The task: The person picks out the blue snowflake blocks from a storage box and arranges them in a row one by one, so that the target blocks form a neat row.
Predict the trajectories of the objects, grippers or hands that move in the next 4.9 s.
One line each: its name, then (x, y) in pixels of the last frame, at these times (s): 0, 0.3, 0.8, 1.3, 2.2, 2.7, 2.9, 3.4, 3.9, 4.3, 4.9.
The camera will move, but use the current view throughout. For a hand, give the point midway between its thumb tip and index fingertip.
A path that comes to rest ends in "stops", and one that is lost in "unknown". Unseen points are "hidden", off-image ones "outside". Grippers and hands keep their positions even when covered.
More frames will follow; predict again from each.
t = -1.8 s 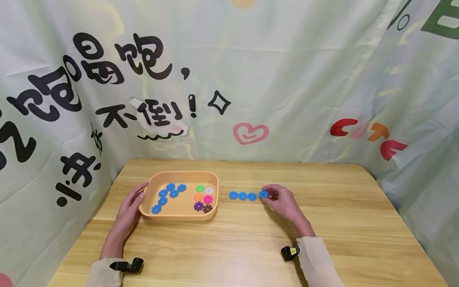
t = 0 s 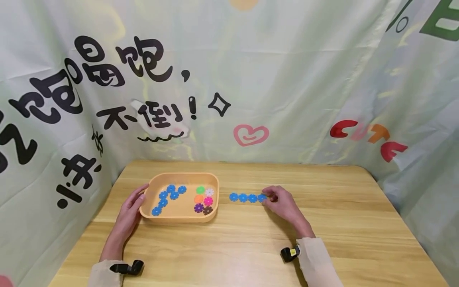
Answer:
right hand: (267, 198) (262, 196) (252, 198) (234, 202) (198, 194) (187, 188) (183, 188) (182, 189) (183, 194) (182, 197) (182, 199)

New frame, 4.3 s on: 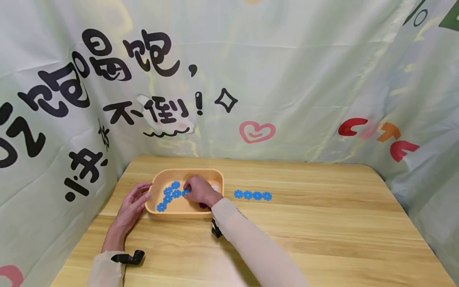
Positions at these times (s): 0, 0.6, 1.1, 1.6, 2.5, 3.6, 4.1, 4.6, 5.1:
blue snowflake block: (186, 192) (186, 194) (185, 192) (184, 190) (186, 194) (220, 197) (240, 196) (257, 189) (270, 189)
right hand: (187, 193) (187, 196) (187, 194) (185, 191) (187, 194) (222, 198) (242, 197) (260, 191) (273, 191)

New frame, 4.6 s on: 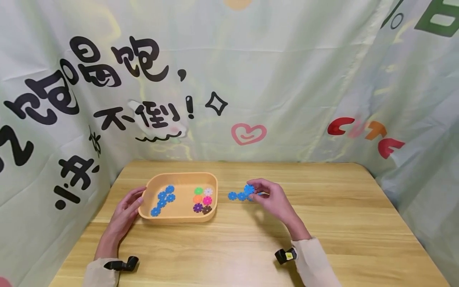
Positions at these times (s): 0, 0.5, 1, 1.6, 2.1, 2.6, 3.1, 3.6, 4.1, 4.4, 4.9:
blue snowflake block: (249, 190) (262, 190) (271, 194) stops
right hand: (252, 192) (265, 191) (275, 196) (274, 198) (274, 198) (270, 193) (251, 196) (223, 198) (193, 194) (184, 192) (176, 195)

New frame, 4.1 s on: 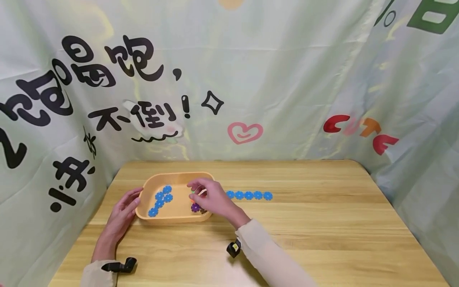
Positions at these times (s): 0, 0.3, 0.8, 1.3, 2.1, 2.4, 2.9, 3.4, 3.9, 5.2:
blue snowflake block: (168, 198) (168, 198) (168, 198) (167, 197) (168, 200) (169, 200) (170, 200) (174, 196) (189, 196) (229, 195)
right hand: (190, 193) (182, 192) (174, 195) (170, 198) (169, 201) (170, 202) (172, 200) (174, 196) (189, 196) (231, 196)

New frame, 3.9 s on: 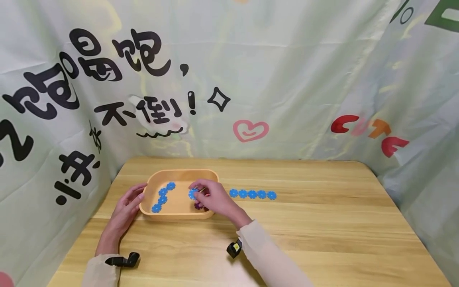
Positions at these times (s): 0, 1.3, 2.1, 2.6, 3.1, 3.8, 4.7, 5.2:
blue snowflake block: (194, 194) (234, 194) (262, 187) (272, 188) (282, 190) (283, 195) stops
right hand: (193, 193) (236, 195) (265, 189) (275, 189) (286, 192) (286, 196) (285, 197) (287, 192)

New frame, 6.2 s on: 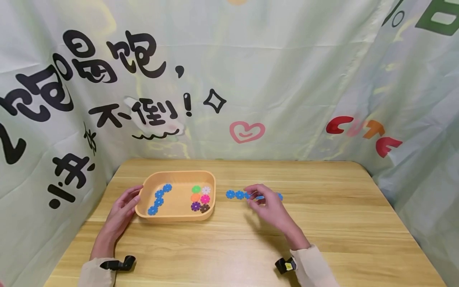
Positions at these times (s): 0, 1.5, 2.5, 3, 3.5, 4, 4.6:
blue snowflake block: (153, 210) (153, 210) (153, 210) (153, 211) (155, 210) (162, 204) (177, 193)
right hand: (249, 198) (175, 201) (158, 208) (155, 212) (158, 211) (164, 201) (177, 192)

